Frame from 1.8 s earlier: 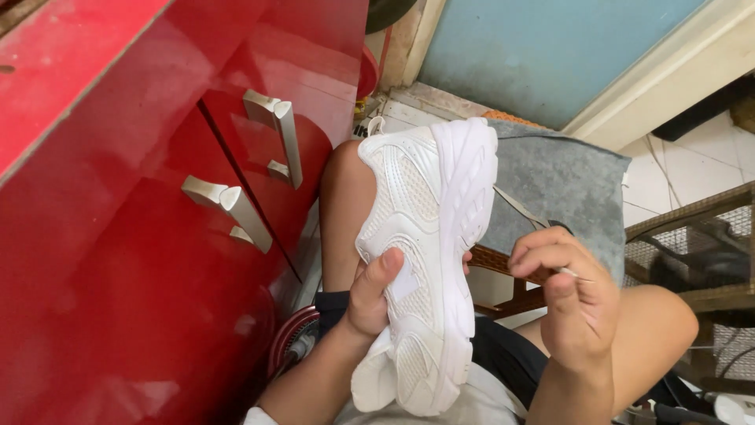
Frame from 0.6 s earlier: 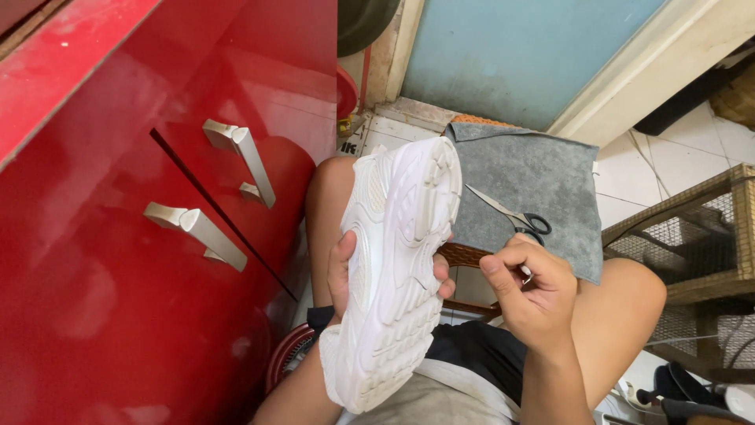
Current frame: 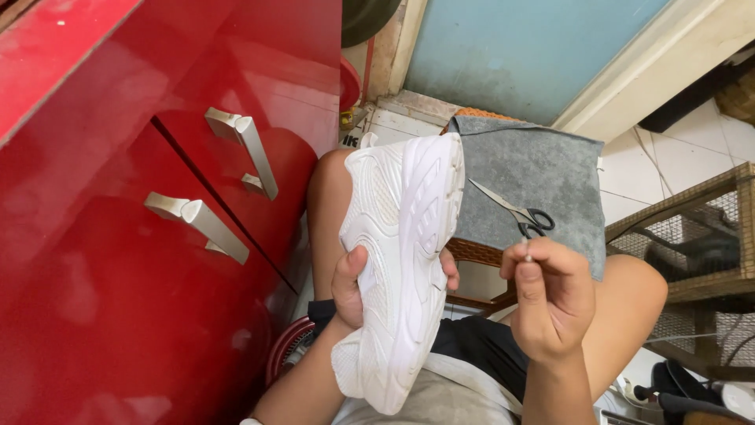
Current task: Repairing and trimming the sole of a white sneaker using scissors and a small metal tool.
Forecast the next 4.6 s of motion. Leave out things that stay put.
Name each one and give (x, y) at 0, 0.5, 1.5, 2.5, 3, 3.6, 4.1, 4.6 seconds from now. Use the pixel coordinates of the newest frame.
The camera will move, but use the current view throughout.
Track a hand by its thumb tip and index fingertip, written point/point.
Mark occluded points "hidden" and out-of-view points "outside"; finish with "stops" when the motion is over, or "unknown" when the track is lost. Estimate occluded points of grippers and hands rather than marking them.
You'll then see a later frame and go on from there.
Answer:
white sneaker: (399, 266) (403, 269) (407, 273) (419, 257) (442, 252) (614, 228) stops
thin metal pick tool: (527, 255) (494, 264) (485, 272) (501, 253) hidden hidden hidden hidden
wicker stool topped with gray cloth: (523, 205) (523, 205) (523, 205) (523, 205) (523, 205) (498, 197) (520, 221) (504, 236)
left hand: (362, 250)/(442, 228) (359, 245)/(451, 243) (362, 250)/(460, 248) (398, 243)/(423, 222) (428, 262)/(411, 202) (468, 193)/(426, 188) (499, 232)/(457, 234) (495, 252)/(451, 256)
right hand: (529, 266)/(519, 251) (495, 267)/(494, 260) (489, 271)/(485, 267) (479, 279)/(485, 248) (493, 305)/(471, 264) (654, 286)/(606, 232) unknown

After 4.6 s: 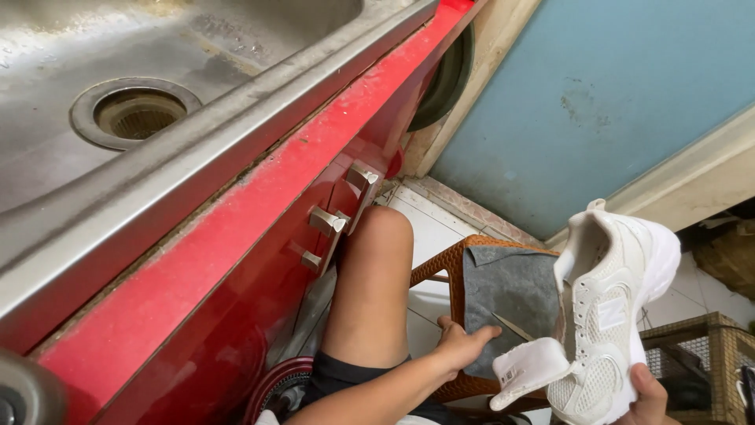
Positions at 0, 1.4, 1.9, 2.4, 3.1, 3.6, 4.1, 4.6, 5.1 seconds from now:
white sneaker: (608, 313) hidden hidden (502, 298) (457, 259) (448, 272) (453, 285) stops
thin metal pick tool: hidden hidden hidden hidden (502, 281) (602, 274) (547, 289) (523, 295) (525, 298)
wicker stool topped with gray cloth: (510, 313) (530, 319) stops
left hand: (499, 326)/(455, 323) (531, 190)/(513, 186) (454, 219)/(443, 211) (479, 271)/(496, 239) (454, 262)/(473, 235) (438, 253)/(483, 252) (415, 256)/(499, 259) (417, 261)/(499, 267) (418, 264)/(500, 267)

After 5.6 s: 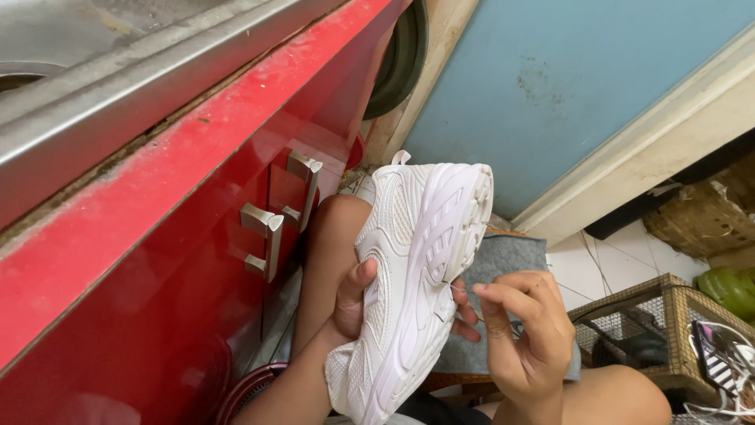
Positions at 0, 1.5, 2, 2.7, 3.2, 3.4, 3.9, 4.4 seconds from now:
thin metal pick tool: (481, 294) (502, 294) (492, 287) (519, 280) (497, 280) stops
left hand: (371, 263)/(460, 263) (407, 285)/(456, 259) (402, 274)/(451, 264) (403, 276)/(445, 248) (404, 274)/(449, 254) (405, 272)/(450, 253) (403, 272)/(451, 258) (403, 273)/(451, 259)
right hand: (488, 294)/(481, 289) (508, 294)/(507, 294) (499, 286)/(496, 284) (521, 279)/(520, 278) (504, 284)/(501, 281) stops

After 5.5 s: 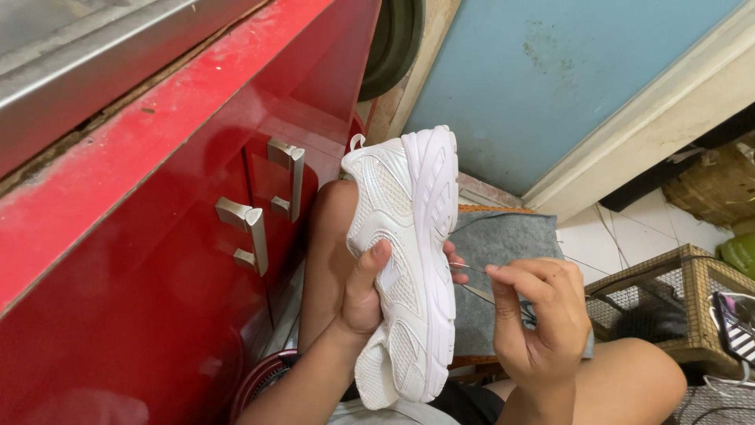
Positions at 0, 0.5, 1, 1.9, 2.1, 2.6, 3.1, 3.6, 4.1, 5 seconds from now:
white sneaker: (408, 260) (408, 270) (407, 272) (402, 261) (402, 248) (399, 238) (414, 229) (413, 233) (405, 231) (423, 242)
thin metal pick tool: (488, 273) (476, 296) (469, 295) (531, 250) (525, 239) (512, 239) (515, 243) (518, 248) (523, 255) (523, 255)
left hand: (383, 242)/(443, 233) (370, 234)/(449, 225) (368, 236)/(449, 225) (368, 223)/(447, 229) (385, 220)/(433, 226) (397, 210)/(410, 210) (410, 223)/(415, 197) (385, 243)/(434, 207) (384, 221)/(422, 206) (413, 258)/(431, 234)
right hand: (500, 274)/(494, 274) (478, 291)/(480, 288) (469, 291)/(470, 287) (519, 243)/(512, 238) (514, 234)/(510, 228) (506, 236)/(508, 228) (444, 275)/(463, 244) (496, 273)/(477, 250) (513, 255)/(513, 232) (460, 294)/(449, 273)

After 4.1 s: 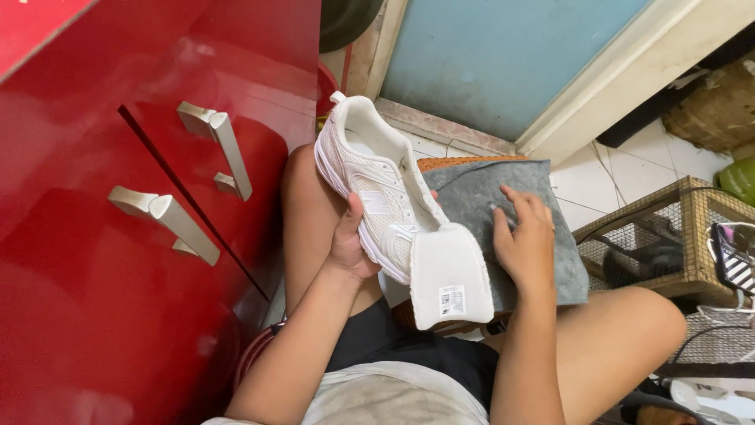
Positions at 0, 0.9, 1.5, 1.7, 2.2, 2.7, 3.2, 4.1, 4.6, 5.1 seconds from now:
white sneaker: (383, 198) (403, 209) (431, 208) (437, 212) (465, 221) (449, 220) (461, 209) (458, 216) (455, 215) (431, 210)
left hand: (357, 191)/(401, 168) (393, 228)/(414, 197) (438, 249)/(413, 177) (440, 251)/(416, 176) (425, 266)/(416, 171) (427, 260)/(409, 175) (444, 271)/(401, 186) (459, 265)/(400, 181) (460, 261)/(402, 186) (427, 221)/(408, 172)
right hand: (502, 212)/(501, 187) (444, 264)/(430, 242) (473, 267)/(427, 243) (491, 277)/(438, 250) (515, 286)/(492, 255) (487, 251)/(523, 184) (470, 268)/(476, 230) (473, 274)/(475, 256) (469, 268)/(461, 265) (480, 282)/(515, 227)

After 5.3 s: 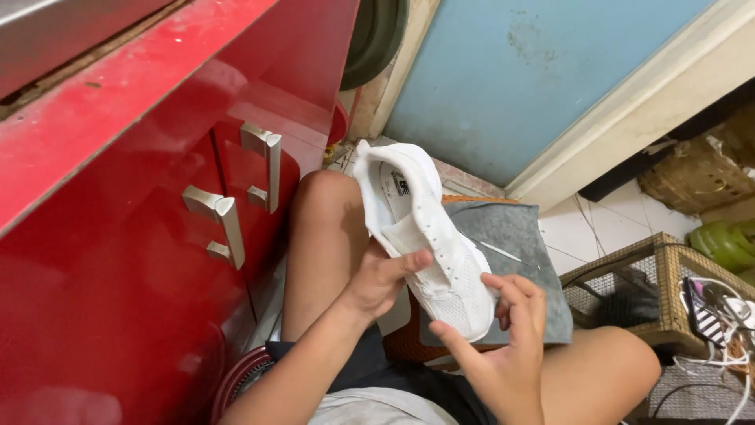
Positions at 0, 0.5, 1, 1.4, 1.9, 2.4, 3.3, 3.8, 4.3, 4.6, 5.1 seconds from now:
white sneaker: (427, 240) (398, 240) (391, 239) (390, 242) (401, 254) (419, 276) (428, 226) (413, 220) (407, 221) (405, 220) (390, 223)
thin metal pick tool: (503, 253) (503, 253) (509, 251) (516, 224) (521, 247) hidden hidden (475, 271) stops
left hand: (426, 251)/(426, 214) (383, 225)/(393, 210) (385, 228)/(401, 206) (365, 233)/(409, 216) (368, 256)/(423, 237) (385, 290)/(442, 267) (420, 274)/(422, 226) (425, 249)/(417, 220) (423, 246)/(412, 222) (421, 240)/(413, 216) (347, 295)/(364, 251)
right hand: (437, 326)/(483, 280) (503, 263)/(506, 243) (507, 251)/(507, 251) (502, 231)/(498, 222) (481, 256)/(488, 237) (458, 272)/(480, 220) (542, 240)/(532, 228) (499, 251)/(504, 231) (270, 387)/(271, 380) (276, 375)/(284, 365) (275, 360)/(269, 358)

